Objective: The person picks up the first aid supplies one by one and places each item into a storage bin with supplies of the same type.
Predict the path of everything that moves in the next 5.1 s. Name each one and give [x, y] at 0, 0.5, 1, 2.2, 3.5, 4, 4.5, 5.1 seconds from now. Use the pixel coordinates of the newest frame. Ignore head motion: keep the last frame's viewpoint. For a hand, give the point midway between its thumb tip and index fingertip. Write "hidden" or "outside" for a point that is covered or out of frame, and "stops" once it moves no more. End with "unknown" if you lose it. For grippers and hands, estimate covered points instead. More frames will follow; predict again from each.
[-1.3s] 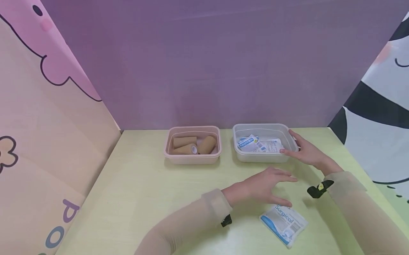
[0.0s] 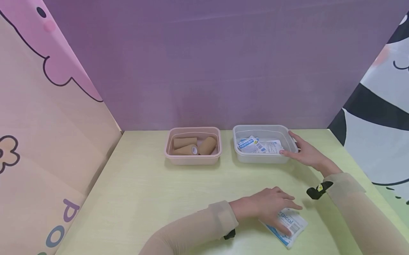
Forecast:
white and blue surgical dressing packet: [285, 225] [286, 226] [288, 228] [272, 185] [243, 143] [250, 141] [256, 140] [261, 138]
left hand: [301, 218] [300, 222] [297, 228] [280, 183] [254, 144] [260, 141] [265, 140] [270, 138]

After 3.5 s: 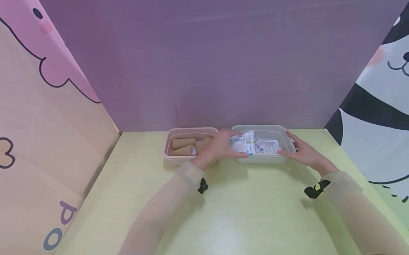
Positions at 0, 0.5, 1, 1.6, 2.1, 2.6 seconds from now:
white and blue surgical dressing packet: [242, 143] [248, 141] [254, 140] [259, 139] [262, 140] [264, 143]
left hand: [252, 144] [258, 142] [263, 140] [268, 138] [270, 137] [272, 140]

